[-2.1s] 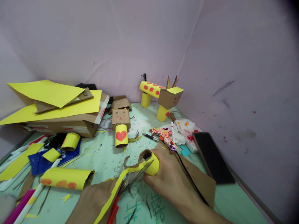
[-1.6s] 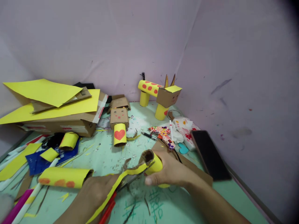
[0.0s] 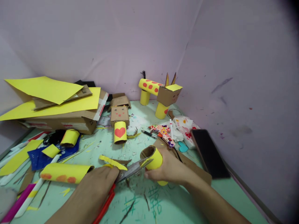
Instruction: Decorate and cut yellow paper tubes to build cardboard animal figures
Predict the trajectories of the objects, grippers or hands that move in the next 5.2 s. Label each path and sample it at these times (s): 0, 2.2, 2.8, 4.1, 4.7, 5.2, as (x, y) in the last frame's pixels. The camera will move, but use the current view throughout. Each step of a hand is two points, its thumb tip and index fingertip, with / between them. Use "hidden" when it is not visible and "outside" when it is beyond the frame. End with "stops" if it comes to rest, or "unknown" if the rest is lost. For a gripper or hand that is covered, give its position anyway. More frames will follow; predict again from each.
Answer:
left hand: (110, 181)/(119, 184) (109, 182)/(119, 182) (108, 183)/(119, 174) (109, 188)/(119, 185) (111, 184)/(123, 179) (111, 185)/(123, 175)
right hand: (147, 177)/(146, 166) (142, 185)/(143, 165) (148, 173)/(145, 164) (148, 173)/(145, 165) (148, 166)/(146, 161) (145, 167)/(146, 157)

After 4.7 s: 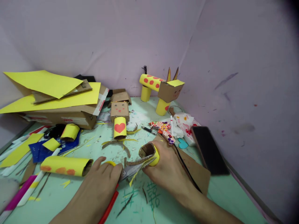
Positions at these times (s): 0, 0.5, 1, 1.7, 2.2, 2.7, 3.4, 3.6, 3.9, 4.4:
left hand: (110, 177)/(122, 173) (109, 178)/(122, 169) (108, 177)/(124, 165) (111, 180)/(121, 174) (112, 180)/(121, 180) (112, 188)/(122, 179) (108, 182)/(118, 179) unknown
right hand: (146, 161)/(145, 156) (144, 162)/(144, 153) (141, 166)/(141, 153) (145, 165)/(141, 153) (145, 160)/(144, 151) (143, 158)/(146, 147) (139, 169)/(142, 151) (142, 170)/(141, 159) (141, 171)/(137, 162) (142, 170)/(139, 162)

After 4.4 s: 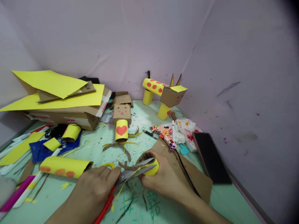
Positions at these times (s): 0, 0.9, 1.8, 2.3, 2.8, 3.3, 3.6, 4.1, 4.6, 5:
scissors with red and yellow handles: (121, 177) (124, 176) (122, 182) (89, 156) (88, 129) (95, 135) (98, 133) (93, 140) stops
plain yellow cardboard tube: (150, 165) (150, 163) (149, 163) (148, 165) (150, 159) (156, 154) (158, 153) (147, 164) (143, 167) (139, 166)
left hand: (109, 179)/(119, 176) (107, 182)/(120, 177) (108, 186)/(118, 183) (84, 158)/(85, 166) (82, 130)/(83, 135) (95, 132)/(92, 134) (101, 131)/(97, 133) (118, 158)/(120, 137) (126, 181)/(137, 158) (122, 171)/(126, 151)
right hand: (143, 176)/(140, 167) (144, 173)/(141, 163) (142, 173)/(142, 163) (140, 183)/(141, 158) (151, 168)/(145, 145) (163, 149)/(151, 139) (160, 143)/(151, 142) (151, 185)/(142, 151) (142, 189)/(136, 152) (142, 177)/(140, 153)

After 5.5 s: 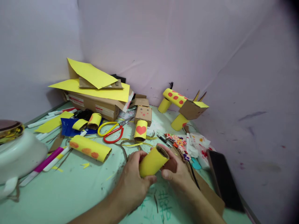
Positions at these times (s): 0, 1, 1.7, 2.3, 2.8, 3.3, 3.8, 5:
plain yellow cardboard tube: (153, 162) (158, 162) (134, 126) (132, 127) (133, 125) (132, 125) (134, 122) (139, 123)
cardboard animal head on yellow tube with red heart: (142, 121) (142, 121) (142, 121) (141, 121) (142, 121) (143, 121) (148, 113) (153, 110)
right hand: (165, 174)/(157, 145) (152, 172)/(155, 152) (160, 132)/(159, 128) (142, 129)/(142, 128) (141, 129)/(142, 127) (142, 130)/(141, 127) (147, 126)/(150, 117) (151, 124)/(155, 119)

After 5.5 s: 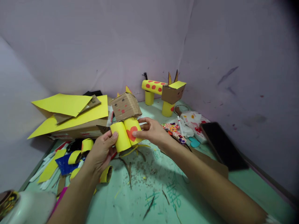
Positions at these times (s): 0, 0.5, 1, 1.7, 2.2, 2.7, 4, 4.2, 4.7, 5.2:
plain yellow cardboard tube: (121, 137) (128, 142) (127, 142) (111, 155) (142, 168) (143, 166) (145, 165) (145, 164) (130, 164) (89, 164)
cardboard animal head on yellow tube with red heart: (129, 117) (135, 111) (136, 116) (174, 141) (162, 151) hidden (163, 152) (163, 151) (163, 146) (166, 144)
left hand: (123, 133)/(123, 128) (131, 143)/(127, 133) (130, 144)/(124, 133) (116, 158)/(105, 147) (144, 177)/(138, 161) (147, 178)/(142, 159) (149, 180)/(143, 155) (149, 179)/(144, 158) (137, 176)/(129, 161) (103, 170)/(96, 157)
right hand: (132, 135)/(136, 124) (136, 127)/(139, 118) (135, 131)/(137, 122) (164, 166)/(164, 153) (157, 172)/(157, 157) unknown

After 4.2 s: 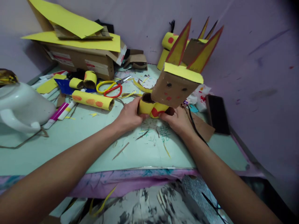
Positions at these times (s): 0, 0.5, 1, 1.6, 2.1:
plain yellow cardboard tube: (147, 104) (134, 96) (96, 72) (131, 87) (141, 93)
cardboard animal head on yellow tube with red heart: (173, 88) (172, 88) (176, 87) (161, 70) (158, 75)
left hand: (147, 116)/(147, 100) (139, 106)/(133, 94) (112, 79)/(103, 74) (137, 86)/(134, 85) (144, 88)/(145, 91)
right hand: (159, 114)/(159, 106) (158, 110)/(161, 105) (157, 106)/(159, 100) (159, 91)/(154, 89) (160, 96)/(154, 92)

